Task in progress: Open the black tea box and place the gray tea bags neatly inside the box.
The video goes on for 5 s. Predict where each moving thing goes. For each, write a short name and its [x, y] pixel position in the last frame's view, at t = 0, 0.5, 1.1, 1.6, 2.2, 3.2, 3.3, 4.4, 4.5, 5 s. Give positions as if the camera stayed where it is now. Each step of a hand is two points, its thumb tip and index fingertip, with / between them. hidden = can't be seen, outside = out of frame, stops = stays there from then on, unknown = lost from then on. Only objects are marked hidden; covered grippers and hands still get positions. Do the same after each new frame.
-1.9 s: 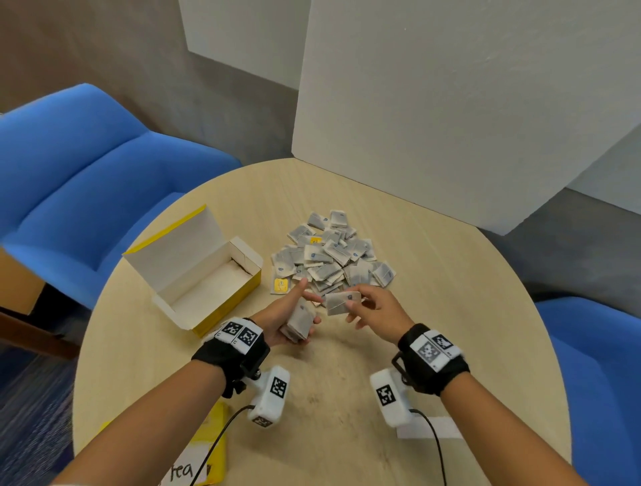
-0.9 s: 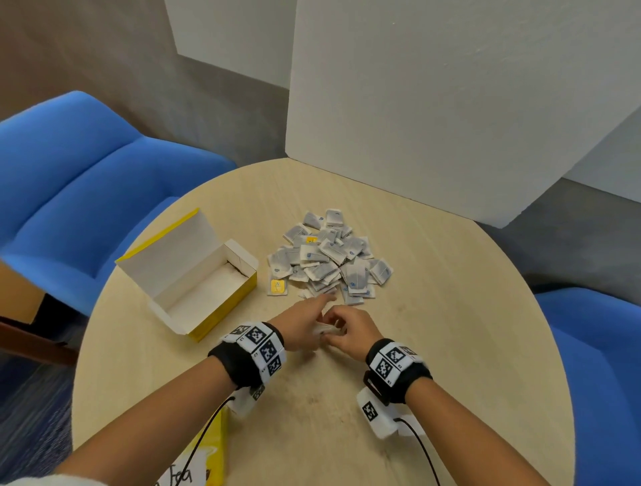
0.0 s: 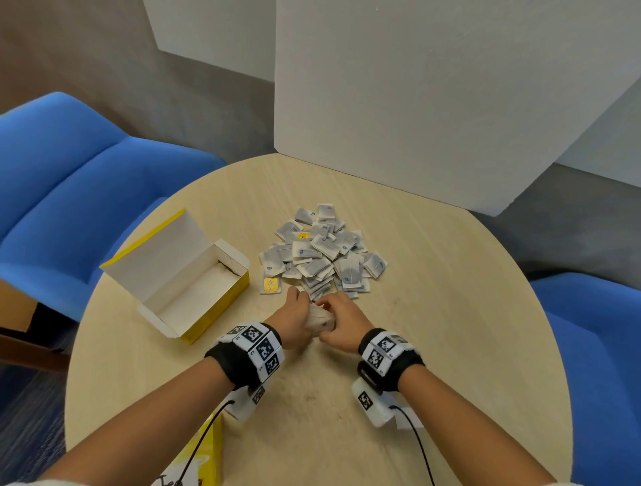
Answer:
open yellow tea box: [181, 280] [181, 280] [181, 280] [181, 280] [181, 280] [181, 280] [175, 274] [198, 271] [199, 270] [204, 269]
stack of gray tea bags: [319, 319] [319, 320] [315, 316] [314, 315] [200, 264] [186, 281] [184, 284] [198, 289] stops
left hand: [314, 328]/[308, 301] [314, 327]/[315, 301] [314, 339]/[314, 290] [315, 335]/[311, 300] [203, 286]/[193, 224] [180, 295]/[174, 247] [170, 293]/[173, 254] [172, 301]/[176, 276] [172, 298]/[178, 272] [175, 299]/[180, 268]
right hand: [319, 329]/[317, 304] [341, 279]/[356, 270] [337, 334]/[328, 329] [310, 334]/[312, 305] [187, 290]/[198, 255] [180, 302]/[183, 272] [184, 302]/[188, 275] [207, 302]/[212, 293] [209, 303]/[210, 295] [208, 305]/[207, 277]

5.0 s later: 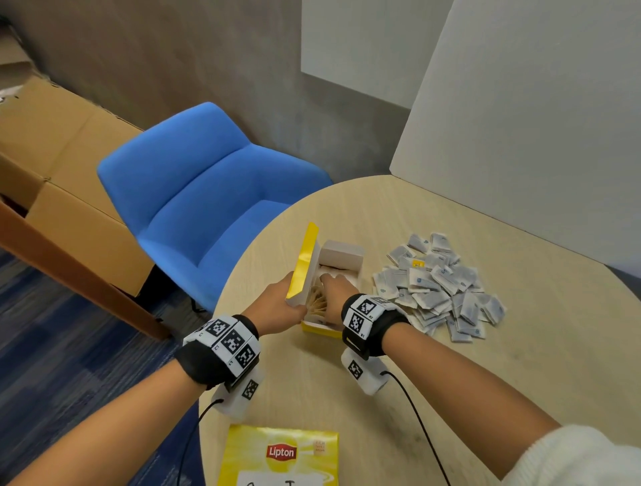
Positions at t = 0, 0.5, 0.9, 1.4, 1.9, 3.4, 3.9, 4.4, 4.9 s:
open yellow tea box: [324, 281] [327, 283] [326, 283] [328, 286] [330, 288] [335, 288] [339, 289] stops
stack of gray tea bags: [317, 302] [320, 308] [320, 312] [321, 314] [322, 319] [327, 319] [333, 321] [332, 315] [322, 314]
left hand: [304, 306]/[308, 276] [305, 306]/[309, 280] [304, 306]/[308, 281] [305, 306]/[307, 283] [307, 307]/[307, 287] [314, 307]/[309, 297] [320, 314]/[314, 302] [318, 315]/[313, 302] [313, 311]/[313, 297]
right hand: [325, 317]/[324, 288] [323, 294]/[322, 279] [332, 289]/[339, 291] [339, 304]/[335, 300] [330, 310]/[319, 309] [316, 281]/[318, 291] [321, 291]/[320, 301] [329, 279]/[319, 295] [347, 275]/[345, 277]

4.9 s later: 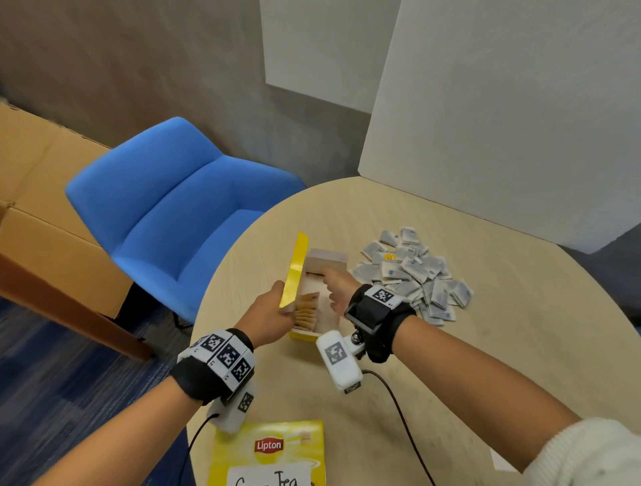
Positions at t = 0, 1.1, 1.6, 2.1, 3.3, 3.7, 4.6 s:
open yellow tea box: [312, 287] [312, 294] [302, 297] [375, 288] stops
stack of gray tea bags: hidden hidden hidden hidden [384, 256] [394, 274] [397, 280]
left hand: [292, 309]/[291, 296] [279, 298]/[283, 297] [264, 299]/[268, 283] [391, 235]/[395, 217] [389, 263]/[386, 266] [393, 282]/[390, 269] [397, 286]/[411, 280]
right hand: [322, 272]/[321, 275] [314, 317]/[318, 312] [431, 266]/[430, 262] [405, 270]/[414, 272] [438, 283]/[438, 264] [427, 271]/[435, 267] [396, 289]/[401, 292]

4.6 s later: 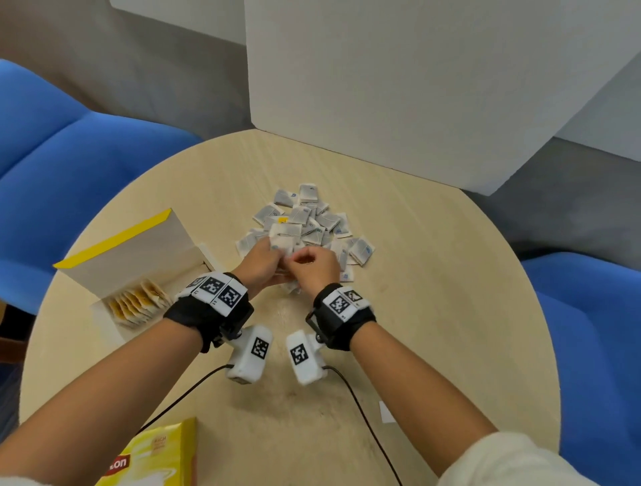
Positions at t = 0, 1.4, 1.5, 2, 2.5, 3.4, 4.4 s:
stack of gray tea bags: [282, 248] [291, 258] [291, 257] [283, 256] [282, 257] [277, 254] [287, 261]
left hand: [283, 254]/[298, 246] [287, 264]/[295, 237] [289, 249]/[293, 235] [280, 254]/[282, 231] [283, 257]/[283, 231] [278, 245]/[277, 230] [283, 236]/[299, 242]
right hand: [282, 258]/[287, 260] [332, 246]/[334, 241] [327, 247]/[327, 244] [350, 240]/[358, 242] [349, 240]/[358, 242] [332, 235]/[337, 237] [289, 251]/[296, 245]

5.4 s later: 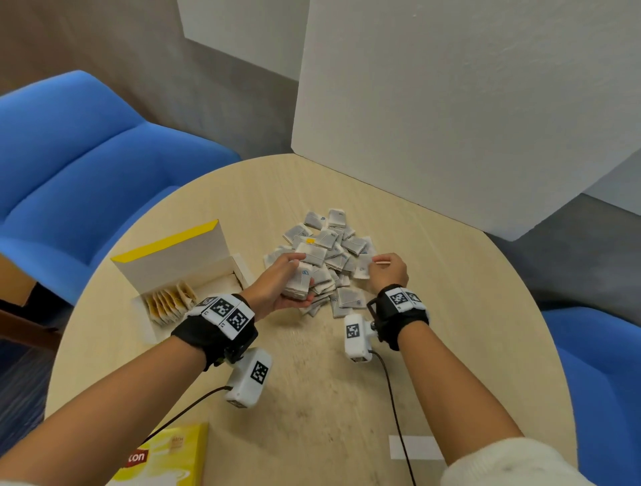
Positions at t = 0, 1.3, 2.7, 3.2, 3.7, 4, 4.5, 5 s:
stack of gray tea bags: [297, 281] [239, 267] [207, 273] [204, 276] [199, 278] stops
left hand: [300, 261]/[308, 257] [246, 298]/[234, 222] [138, 270]/[150, 254] [146, 278]/[147, 245] [268, 236]/[280, 227] [309, 261]/[319, 246] [303, 257]/[310, 242] [304, 238]/[312, 237]
right hand: [375, 264]/[373, 260] [234, 279]/[240, 254] [220, 289]/[215, 259] [224, 274]/[220, 269] [360, 259]/[354, 247] [370, 283]/[362, 274] [315, 254]/[321, 242] [305, 250]/[311, 252]

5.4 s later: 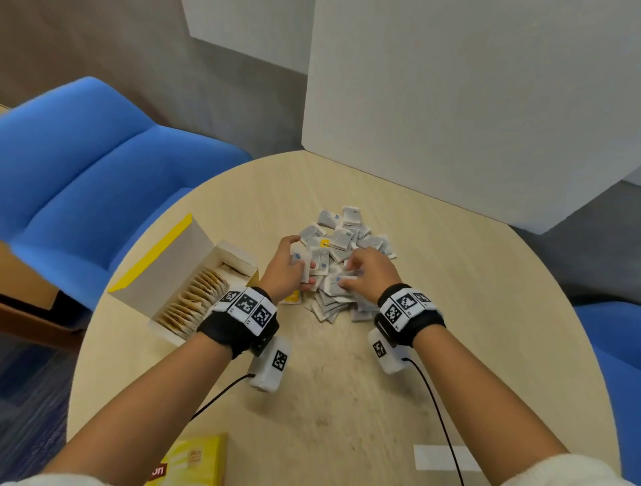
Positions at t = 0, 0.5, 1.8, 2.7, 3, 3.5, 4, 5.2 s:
stack of gray tea bags: [299, 260] [316, 275] [315, 317] [291, 292] [314, 293] [309, 295] [312, 301] [319, 305]
left hand: [300, 259]/[301, 237] [312, 270]/[316, 255] [331, 295]/[342, 293] [292, 288]/[298, 270] [312, 282]/[318, 275] [307, 291]/[311, 281] [311, 291]/[321, 280] [327, 287]/[323, 279]
right hand: [338, 280]/[348, 269] [356, 282]/[359, 277] [322, 312]/[331, 289] [328, 253]/[332, 255] [313, 295]/[324, 297] [352, 283]/[365, 294] [358, 284]/[356, 272] [329, 283]/[322, 279]

